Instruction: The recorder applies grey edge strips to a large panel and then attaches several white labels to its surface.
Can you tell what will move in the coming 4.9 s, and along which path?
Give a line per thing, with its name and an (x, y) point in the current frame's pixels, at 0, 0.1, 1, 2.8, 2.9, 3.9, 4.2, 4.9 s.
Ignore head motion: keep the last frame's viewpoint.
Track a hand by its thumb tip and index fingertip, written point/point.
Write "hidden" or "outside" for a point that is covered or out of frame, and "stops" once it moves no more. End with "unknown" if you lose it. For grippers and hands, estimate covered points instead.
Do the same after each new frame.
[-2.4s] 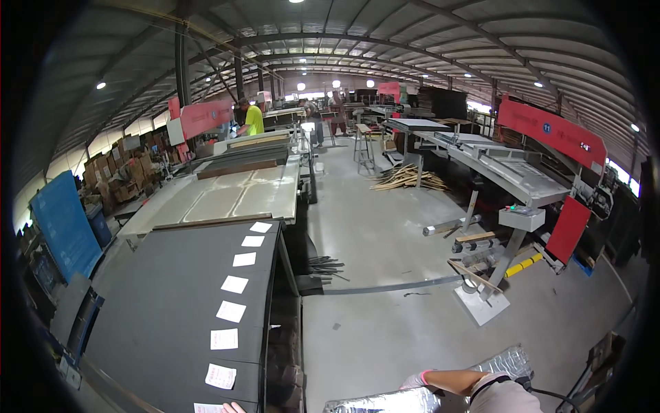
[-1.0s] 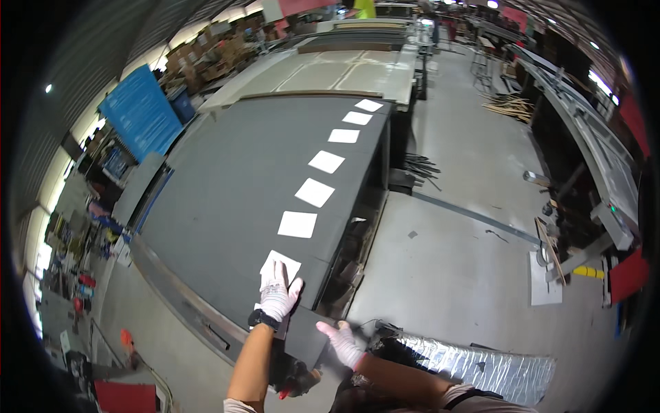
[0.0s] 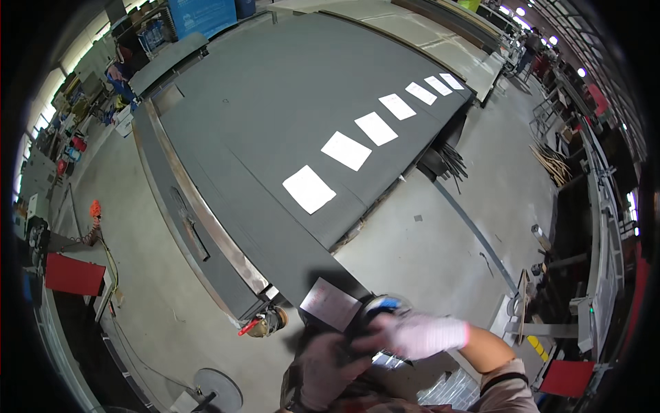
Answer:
black tape roll: (382, 309) (367, 325) (335, 333) (361, 275) (361, 272) (378, 269) (272, 347) (379, 281)
bundle of grey foam strips: (258, 227) (259, 229) (252, 230) (274, 246) (276, 245) (287, 266) (284, 252) (287, 257)
white paper label: (330, 304) (331, 304) (323, 300) (409, 373) (410, 373) (414, 379) (412, 378) (406, 374)
left hand: (359, 357)/(335, 341) (352, 367)/(344, 360) (324, 344)/(315, 336) (310, 294)/(286, 288) (309, 292)/(283, 287) (339, 322)/(338, 321) (288, 347)/(289, 346) (324, 312)/(317, 301)
right hand: (377, 344)/(363, 326) (371, 359)/(353, 347) (339, 345)/(342, 316) (338, 291)/(354, 270) (338, 290)/(353, 270) (362, 282)/(367, 271) (332, 348)/(336, 320) (371, 267)/(378, 282)

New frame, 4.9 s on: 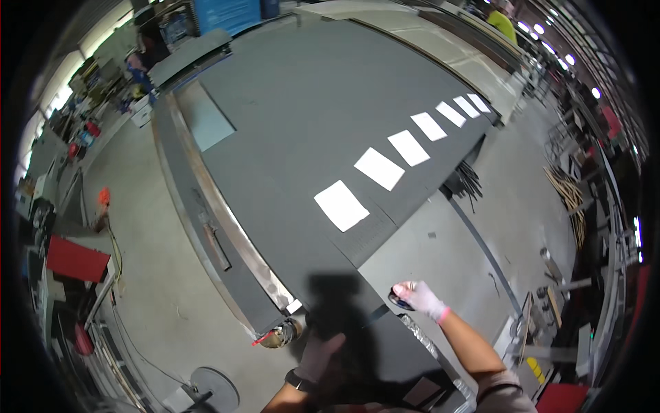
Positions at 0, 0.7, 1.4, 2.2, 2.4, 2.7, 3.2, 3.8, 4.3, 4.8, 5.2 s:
black tape roll: (400, 299) (394, 288) (392, 299) (399, 311) (404, 300) (377, 288) (406, 304) (422, 300) (404, 307) stops
bundle of grey foam strips: (315, 274) (363, 330) (366, 339) (358, 331) (363, 327) (389, 354) (402, 371) (402, 362) (390, 359) (384, 348) (388, 353)
left hand: (345, 329)/(337, 316) (340, 324)/(316, 314) (358, 344)/(354, 339) (354, 347)/(345, 333) (348, 339)/(338, 324) (360, 323)/(350, 308) (381, 359)/(365, 333) (330, 385)/(323, 391) (336, 375)/(332, 382) (403, 305)/(409, 308) (339, 382)/(349, 373)
right hand: (394, 285)/(398, 300) (372, 307)/(390, 290) (387, 309)/(387, 303) (402, 317)/(394, 316) (394, 300)/(400, 302) (361, 308)/(373, 286) (386, 341)/(397, 309) (416, 320)/(411, 315) (358, 377)/(374, 340) (361, 377)/(373, 346) (357, 378)/(361, 351)

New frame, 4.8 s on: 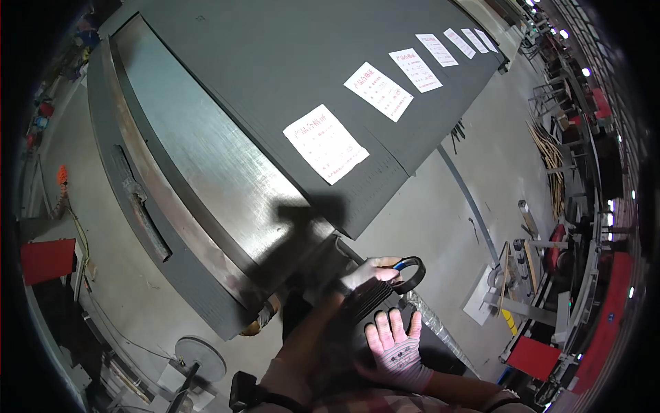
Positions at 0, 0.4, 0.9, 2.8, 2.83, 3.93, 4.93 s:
black tape roll: (407, 275) (414, 288) (425, 314) (470, 364) (476, 369) hidden (381, 220)
bundle of grey foam strips: (387, 336) (394, 345) (407, 358) (412, 354) (411, 358) (143, 111) (143, 111)
bundle of grey foam strips: (247, 88) (247, 88) (247, 88) (247, 88) (247, 88) (247, 88) (219, 54)
white paper label: (326, 144) (326, 144) (326, 144) (326, 144) (326, 144) (326, 144) (313, 141)
left hand: (397, 267)/(403, 270) (335, 375)/(344, 361) (378, 296)/(383, 286) (358, 330)/(350, 307) (351, 333)/(346, 307) (373, 341)/(365, 335) (336, 185)/(330, 158)
right hand: (358, 363)/(371, 329) (354, 367)/(357, 337) (407, 302)/(405, 303) (450, 362)/(443, 343) (455, 369)/(450, 346) (428, 309)/(424, 310) (348, 179)/(342, 186)

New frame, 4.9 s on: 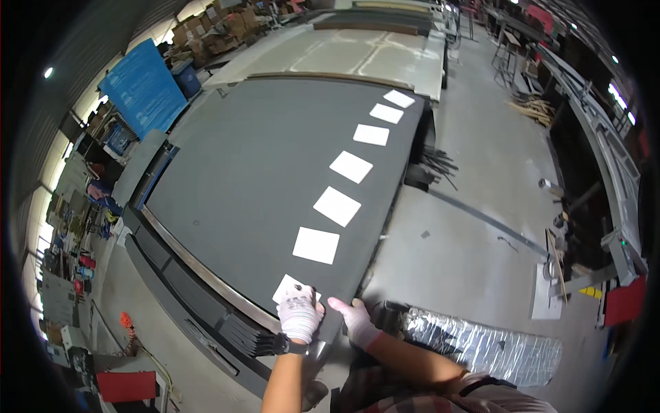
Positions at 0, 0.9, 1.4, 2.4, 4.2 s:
black tape roll: (348, 322) (392, 302) (396, 285) (387, 318) (353, 373)
bundle of grey foam strips: (222, 253) (272, 285) (282, 296) (275, 294) (319, 299)
white paper label: (293, 291) (362, 327) (364, 331) (360, 330) hidden
left hand: (319, 308)/(310, 293) (382, 355)/(381, 346) (355, 382)/(359, 380) (374, 353)/(350, 349) (373, 371)/(372, 363)
right hand: (330, 299)/(337, 299) (405, 324)/(406, 313) (403, 313)/(388, 309) (394, 330)/(389, 330) (387, 365)/(385, 344)

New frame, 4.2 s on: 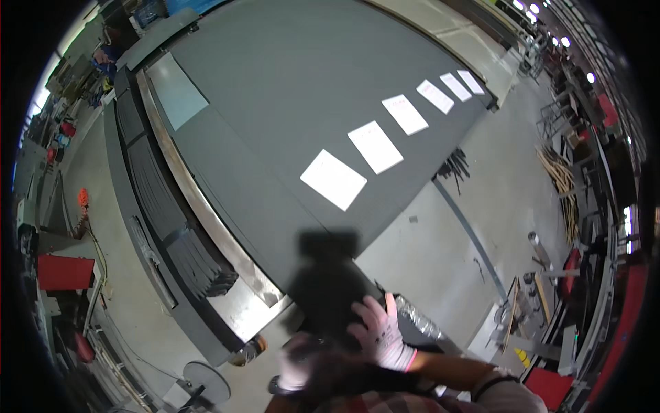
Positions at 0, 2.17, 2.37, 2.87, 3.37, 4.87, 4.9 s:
black tape roll: (303, 349) (348, 347) (340, 342) (392, 298) (396, 281) (365, 352) (367, 348)
bundle of grey foam strips: (294, 248) (328, 299) (329, 296) (347, 315) (388, 352) (398, 350) (402, 352)
left hand: (328, 355)/(328, 344) (338, 350)/(331, 347) (343, 345)/(323, 338) (342, 340)/(320, 318) (364, 340)/(331, 324) (354, 361)/(348, 347) (353, 355)/(348, 339)
right hand: (347, 353)/(351, 327) (351, 351)/(358, 323) (358, 366)/(345, 355) (372, 311)/(387, 303) (381, 330)/(383, 286) (363, 372)/(367, 351) (364, 380)/(362, 360)

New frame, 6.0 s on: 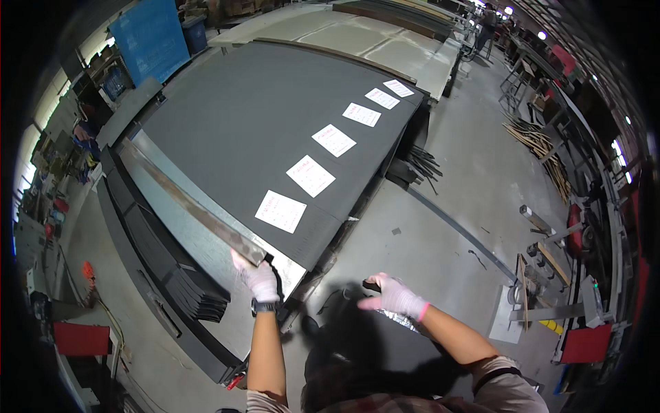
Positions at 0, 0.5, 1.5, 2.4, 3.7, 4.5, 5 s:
black tape roll: (373, 286) (465, 349) (445, 313) (333, 269) (400, 239) (312, 313) (388, 253)
bundle of grey foam strips: (392, 356) (390, 342) (167, 216) stops
bundle of grey foam strips: (217, 170) (217, 170) (217, 170) (207, 156) (275, 166) (267, 188) (266, 181)
long metal bar: (191, 209) (188, 196) stops
white paper label: (280, 211) (280, 211) (280, 211) (284, 216) (353, 261) (351, 266) (352, 267)
left hand: (261, 264)/(230, 246) (324, 335)/(323, 323) (279, 309)/(298, 296) (302, 251)/(289, 217) (361, 308)/(334, 296) (337, 314)/(347, 318) (363, 296)/(347, 288)
right hand: (365, 294)/(372, 282) (468, 371)/(456, 342) (431, 304)/(436, 309) (323, 230)/(321, 238) (406, 276)/(382, 265) (368, 315)/(366, 292) (387, 255)/(391, 255)

